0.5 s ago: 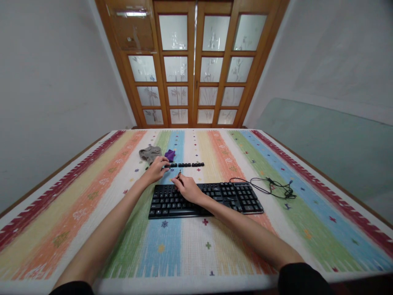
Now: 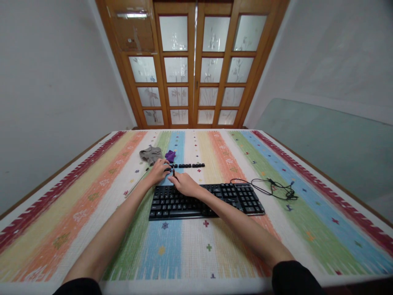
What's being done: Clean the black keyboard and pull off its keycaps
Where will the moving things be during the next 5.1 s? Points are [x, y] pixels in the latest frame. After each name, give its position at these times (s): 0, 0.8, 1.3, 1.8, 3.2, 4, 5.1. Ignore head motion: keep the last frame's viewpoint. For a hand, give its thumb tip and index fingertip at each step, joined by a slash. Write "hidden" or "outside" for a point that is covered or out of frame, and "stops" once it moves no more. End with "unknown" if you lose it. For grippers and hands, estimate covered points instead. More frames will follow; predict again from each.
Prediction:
thin dark keycap prying tool: [174, 174] [184, 165] [187, 165] [192, 163] [178, 176] [188, 164] [195, 163]
black keycap: hidden [176, 180] [177, 177] [174, 171] stops
black keycap: hidden hidden hidden hidden hidden [179, 176] [174, 166]
left hand: [169, 171]/[171, 171] [167, 175]/[172, 166] [177, 182]/[178, 175] [174, 172]/[175, 168] [171, 171]/[174, 171] [171, 165]/[173, 162] [174, 166]/[174, 164]
right hand: [166, 179]/[170, 182] [179, 166]/[179, 175] [181, 165]/[180, 173] [185, 163]/[183, 171] [170, 180]/[174, 184] [182, 164]/[181, 171] [190, 162]/[186, 169]

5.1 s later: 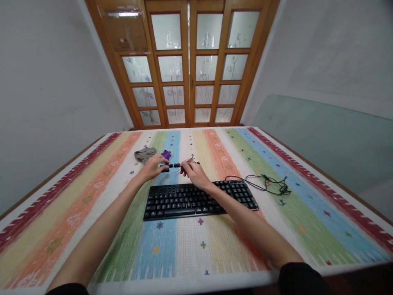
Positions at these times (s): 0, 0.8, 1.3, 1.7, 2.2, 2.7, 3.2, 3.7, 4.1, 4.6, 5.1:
thin dark keycap prying tool: [189, 162] [188, 165] [187, 169] [186, 173] [185, 174] [187, 174] [188, 175] [187, 176] [185, 177] [187, 175] [184, 177]
left hand: [168, 166]/[169, 164] [171, 171]/[173, 169] [155, 174]/[154, 168] [151, 173]/[150, 170] [150, 173]/[152, 171] [149, 175]/[150, 173] [154, 174]/[154, 171] [158, 172]/[160, 169] stops
right hand: [183, 161]/[180, 168] [182, 166]/[180, 173] [181, 169]/[181, 176] [180, 176]/[183, 184] [179, 179]/[182, 186] [179, 177]/[182, 183] [179, 178]/[181, 184] stops

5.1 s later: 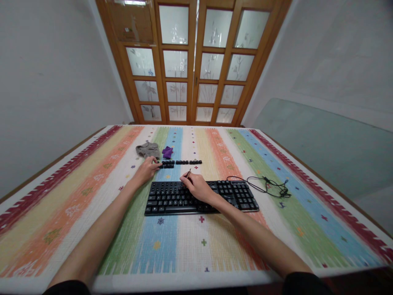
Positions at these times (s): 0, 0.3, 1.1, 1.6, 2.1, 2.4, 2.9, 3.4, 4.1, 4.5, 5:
left hand: [158, 168]/[163, 166] [158, 168]/[161, 164] [158, 168]/[163, 167] [159, 167]/[163, 166] [159, 167]/[163, 166] [159, 167]/[163, 165] [155, 168]/[158, 166] [156, 168]/[160, 165] [156, 168]/[160, 165] [159, 169]/[161, 166] [176, 169]/[179, 166]

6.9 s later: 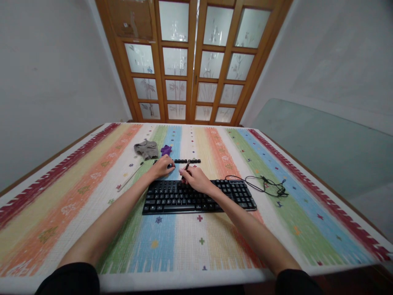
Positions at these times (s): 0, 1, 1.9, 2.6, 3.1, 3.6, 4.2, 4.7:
thin dark keycap prying tool: [186, 168] [187, 167] [193, 166] [186, 176] [184, 167] [189, 166] [193, 163] [196, 162]
black keycap: hidden hidden [182, 176] [176, 165] [175, 166] hidden hidden hidden
left hand: [174, 168]/[174, 168] [173, 164]/[175, 163] [181, 179]/[181, 175] [177, 169]/[178, 166] [175, 168]/[179, 167] [175, 166]/[177, 166] [175, 164]/[178, 163] [185, 179]/[189, 167]
right hand: [178, 170]/[182, 179] [180, 168]/[182, 177] [186, 166]/[187, 175] [178, 180]/[180, 184] [178, 170]/[180, 177] [183, 168]/[183, 176] [187, 164]/[187, 171] [191, 162]/[188, 169]

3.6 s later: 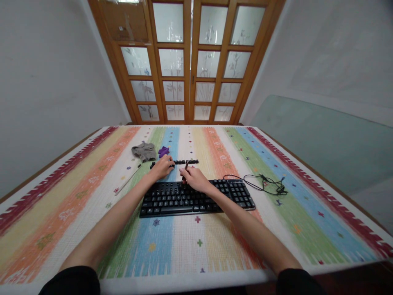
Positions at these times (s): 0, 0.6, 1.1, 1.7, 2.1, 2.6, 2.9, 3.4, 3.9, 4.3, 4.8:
thin dark keycap prying tool: [185, 167] [189, 164] [192, 163] [191, 171] [189, 176] [185, 169] [188, 168] [194, 163] [198, 160] [202, 161] [199, 171]
black keycap: hidden [181, 178] [182, 175] [178, 165] [174, 164] [176, 167] hidden hidden hidden hidden hidden
black keycap: hidden hidden hidden hidden hidden hidden hidden [186, 180] [185, 178] [186, 172] [179, 164]
left hand: [173, 168]/[174, 167] [172, 165]/[176, 164] [182, 181]/[185, 169] [178, 167]/[180, 165] [175, 163]/[178, 162] [176, 167]/[178, 167] [176, 167]/[177, 167] [175, 167]/[178, 163] [187, 180]/[189, 165] [186, 176]/[186, 172] [180, 167]/[182, 164]
right hand: [179, 169]/[180, 178] [183, 165]/[183, 172] [186, 163]/[185, 171] [184, 173]/[187, 180] [182, 179]/[183, 184] [179, 172]/[181, 178] [182, 168]/[183, 177] [188, 163]/[187, 171] [193, 161]/[190, 168] [196, 160]/[193, 169] [192, 173]/[193, 181]

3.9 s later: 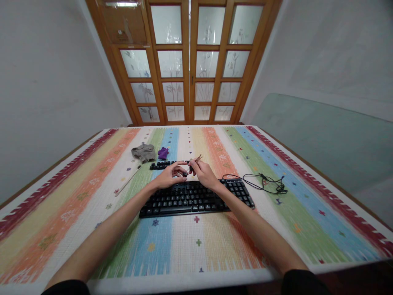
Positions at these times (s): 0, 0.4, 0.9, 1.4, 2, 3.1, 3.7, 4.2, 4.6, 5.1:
thin dark keycap prying tool: [196, 161] [200, 161] [197, 171] [188, 177] [192, 167] [203, 164] [202, 169] [192, 176] [192, 169] [196, 166]
black keycap: [184, 178] [184, 173] [178, 164] [179, 167] hidden [179, 166] stops
black keycap: hidden hidden hidden hidden hidden [189, 178] [183, 164] stops
left hand: [186, 180]/[188, 165] [185, 176]/[185, 172] [179, 167]/[181, 164] [180, 169]/[183, 168] [179, 168]/[181, 168] [191, 182]/[190, 175] [184, 167]/[187, 163] [184, 167]/[188, 162] [183, 167]/[187, 163] [178, 167]/[179, 161]
right hand: [191, 161]/[188, 168] [195, 160]/[191, 169] [190, 173]/[192, 181] [182, 181]/[184, 183] [186, 166]/[188, 176] [198, 163]/[195, 171] [196, 172]/[196, 179] [186, 180]/[188, 184] [188, 172]/[188, 176] [192, 166]/[192, 175]

